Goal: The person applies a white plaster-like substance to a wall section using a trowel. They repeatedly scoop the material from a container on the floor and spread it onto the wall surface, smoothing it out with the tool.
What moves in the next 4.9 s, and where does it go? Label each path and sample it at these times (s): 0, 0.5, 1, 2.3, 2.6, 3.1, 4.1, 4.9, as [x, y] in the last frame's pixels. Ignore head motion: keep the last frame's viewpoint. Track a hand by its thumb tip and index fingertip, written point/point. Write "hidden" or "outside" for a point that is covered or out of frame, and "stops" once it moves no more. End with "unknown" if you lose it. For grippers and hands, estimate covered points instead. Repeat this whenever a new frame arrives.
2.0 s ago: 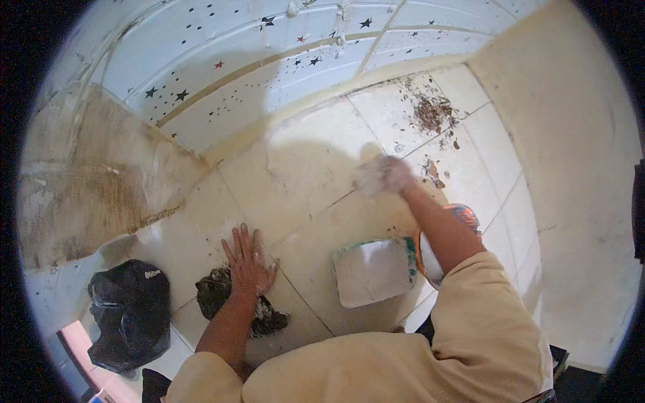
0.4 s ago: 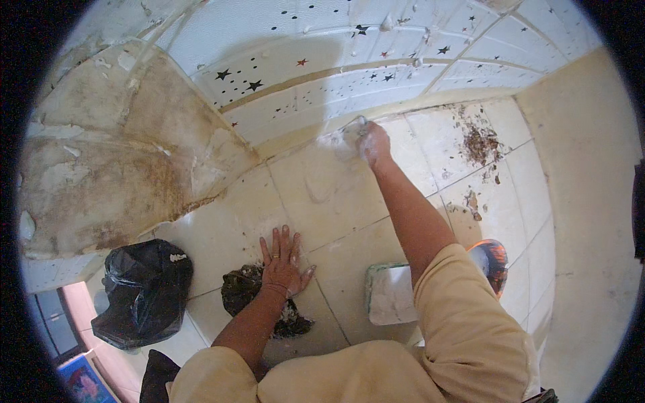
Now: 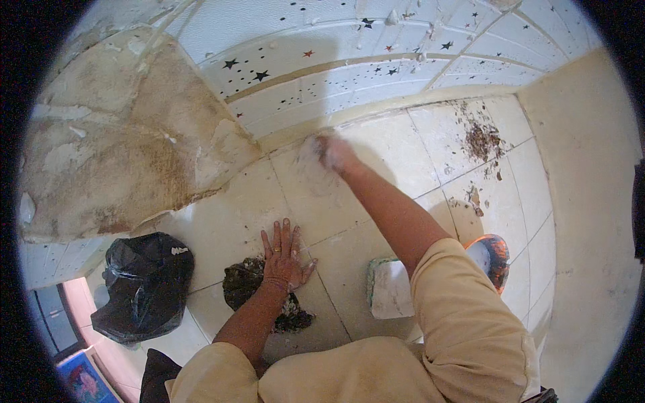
flat rectangular plaster scraper: [313, 153] [389, 155] [389, 158] [311, 192] [318, 221] [354, 245] [352, 202] [412, 215]
loose star-patterned wallpaper panel: hidden hidden hidden hidden hidden [274, 81] [274, 81] [318, 81]
left hand: [315, 261]/[296, 227] [316, 237]/[293, 206] [301, 208]/[257, 175] [307, 208]/[290, 186] [322, 229]/[303, 202] [360, 240]/[356, 234] [348, 255]/[342, 211] [255, 107]/[269, 107]
right hand: [322, 156]/[317, 146] [395, 158]/[395, 153] [400, 155]/[401, 152] [316, 199]/[321, 191] [321, 227]/[314, 220] [354, 247]/[343, 237] [360, 208]/[352, 199] [426, 226]/[415, 212]

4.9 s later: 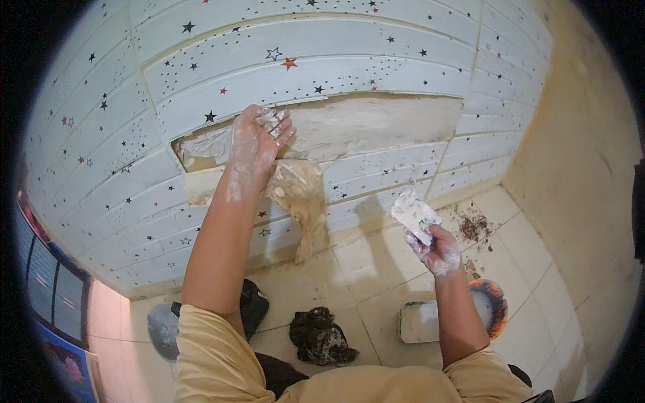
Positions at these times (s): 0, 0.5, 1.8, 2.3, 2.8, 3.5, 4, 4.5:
flat rectangular plaster scraper: [415, 216] [413, 186] [343, 92] [362, 135] [432, 100] [424, 84] [383, 63] [366, 51]
loose star-patterned wallpaper panel: [322, 81] [348, 42] [462, 51] [456, 59] [456, 47] [453, 44] [453, 46] [461, 51]
left hand: [260, 106]/[273, 106] [280, 74]/[293, 43] outside/[363, 0] [346, 1]/[358, 10] outside/[357, 3] outside/[357, 3] outside outside
right hand: [429, 226]/[418, 213] [428, 202]/[414, 173] [368, 123]/[339, 101] [393, 154]/[371, 130] [445, 123]/[437, 107] [425, 94]/[428, 86] [396, 69]/[403, 66] [379, 55]/[393, 53]

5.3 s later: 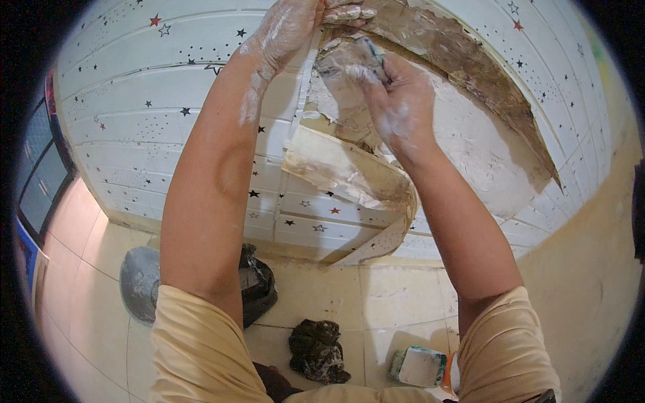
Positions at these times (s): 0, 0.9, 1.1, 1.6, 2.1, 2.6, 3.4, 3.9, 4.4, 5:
flat rectangular plaster scraper: [349, 71] [446, 102] [413, 79] [346, 118] [344, 108] [375, 66] [363, 63] [364, 73] [343, 111] [353, 94]
loose star-patterned wallpaper panel: [466, 55] [458, 47] [468, 56] [468, 65] [464, 60] [474, 68] [469, 61] [468, 60] [468, 59] [473, 69]
right hand: [377, 73]/[382, 68] [456, 113]/[453, 104] [431, 109]/[422, 84] [352, 159]/[337, 135] [360, 140]/[337, 116] [403, 77]/[404, 64] [383, 79]/[382, 76] [385, 86]/[392, 89] [365, 120]/[370, 113] [382, 111]/[390, 104]

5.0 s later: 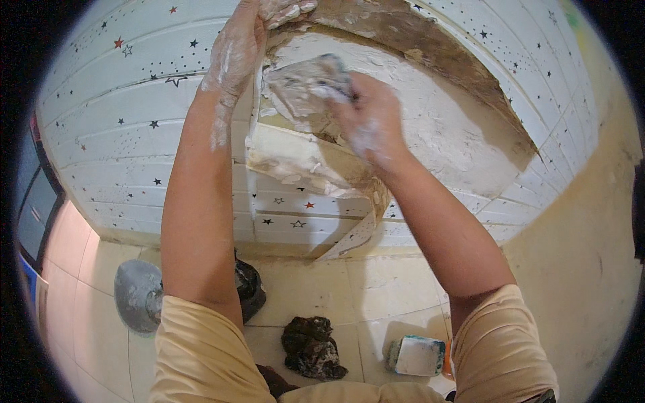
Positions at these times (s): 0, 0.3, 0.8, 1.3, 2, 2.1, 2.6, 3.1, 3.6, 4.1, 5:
flat rectangular plaster scraper: [308, 86] [434, 90] [394, 70] [401, 96] [368, 112] [355, 102] [353, 102] [300, 103] [287, 96] [292, 88] [327, 48]
left hand: outside outside outside [206, 10]/[256, 1] outside outside/[295, 0] [263, 3]/[299, 5] outside/[301, 6] outside/[305, 1] outside/[304, 0] outside/[298, 1]
right hand: [339, 99]/[348, 91] [442, 109]/[446, 103] [398, 85]/[397, 85] [411, 114]/[410, 111] [392, 127]/[393, 119] [375, 118]/[381, 113] [373, 123]/[378, 108] [324, 106]/[327, 98] [308, 104]/[309, 90] [311, 94]/[318, 85] [347, 60]/[355, 57]

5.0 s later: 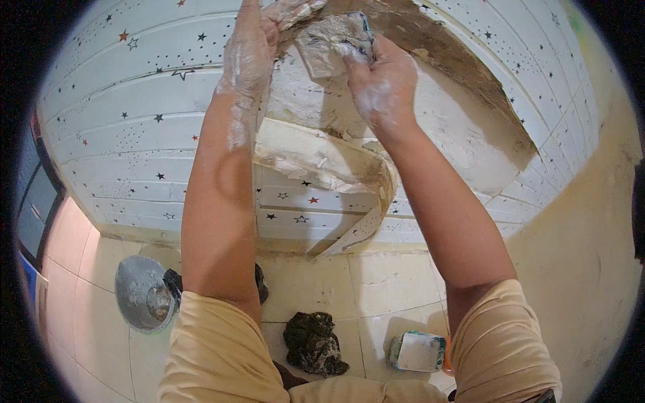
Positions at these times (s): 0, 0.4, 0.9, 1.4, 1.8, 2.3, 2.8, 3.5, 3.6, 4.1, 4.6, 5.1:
flat rectangular plaster scraper: [335, 44] [465, 121] [446, 122] [354, 104] [424, 122] [377, 121] [428, 122] [410, 145] [404, 145] [432, 140] [441, 144] [394, 131]
loose star-patterned wallpaper panel: [435, 42] [435, 41] [438, 45] [431, 41] [446, 48] [438, 48] [433, 47] [436, 59] stops
left hand: outside [234, 12]/[267, 16] [239, 2]/[287, 1] [220, 16]/[276, 6] outside outside outside outside outside outside outside outside
right hand: [354, 57]/[362, 54] [468, 132]/[470, 128] [449, 137]/[452, 130] [379, 120]/[380, 110] [441, 136]/[446, 124] [401, 130]/[404, 118] [441, 140]/[443, 121] [435, 151]/[434, 142] [430, 152]/[428, 142] [453, 152]/[453, 144] [447, 158]/[452, 149] [411, 147]/[415, 136]

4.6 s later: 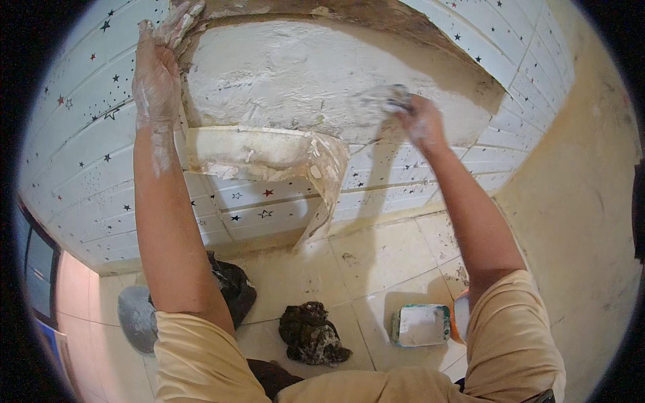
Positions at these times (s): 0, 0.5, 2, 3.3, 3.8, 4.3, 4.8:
flat rectangular plaster scraper: [384, 102] [326, 102] [269, 82] [496, 272] [539, 260] [535, 257] [530, 254]
loose star-patterned wallpaper panel: [338, 8] [335, 10] [355, 5] hidden hidden hidden hidden
left hand: [144, 27]/[186, 5] [140, 29]/[182, 8] [232, 18]/[228, 1] [370, 273]/[389, 234] [450, 336]/[454, 326] [443, 327]/[442, 327] [447, 325]/[445, 325]
right hand: [394, 115]/[399, 104] [348, 113]/[351, 101] [289, 107]/[295, 90] [513, 274]/[506, 272] [551, 268]/[545, 265] [546, 264]/[540, 258] [539, 259]/[534, 259]

